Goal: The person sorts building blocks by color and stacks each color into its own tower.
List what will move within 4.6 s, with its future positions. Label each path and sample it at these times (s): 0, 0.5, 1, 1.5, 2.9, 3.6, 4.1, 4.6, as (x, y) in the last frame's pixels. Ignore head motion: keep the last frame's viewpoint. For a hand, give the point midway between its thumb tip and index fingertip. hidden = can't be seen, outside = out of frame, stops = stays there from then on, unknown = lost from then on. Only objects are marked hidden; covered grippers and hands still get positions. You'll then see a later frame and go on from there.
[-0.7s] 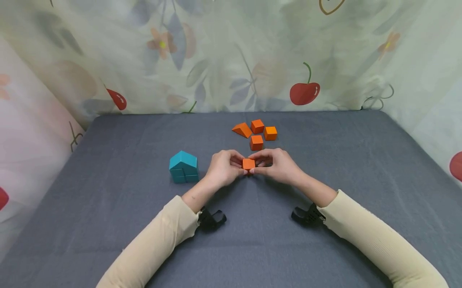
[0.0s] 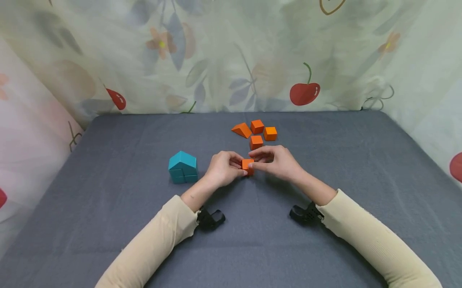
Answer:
orange cube block: (256, 142) (256, 142) (256, 142) (256, 143) (264, 162) (260, 165) stops
right hand: (249, 159) (258, 139) (256, 139) (257, 141) (264, 159) (260, 163) (259, 162) (261, 145)

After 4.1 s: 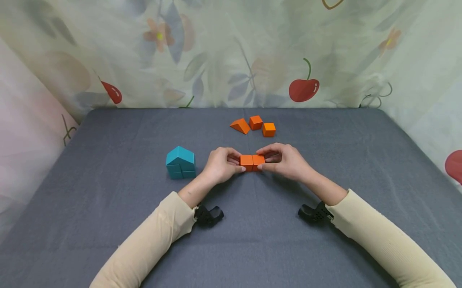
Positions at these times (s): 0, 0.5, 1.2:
right hand: (258, 158) (260, 141) (265, 128)

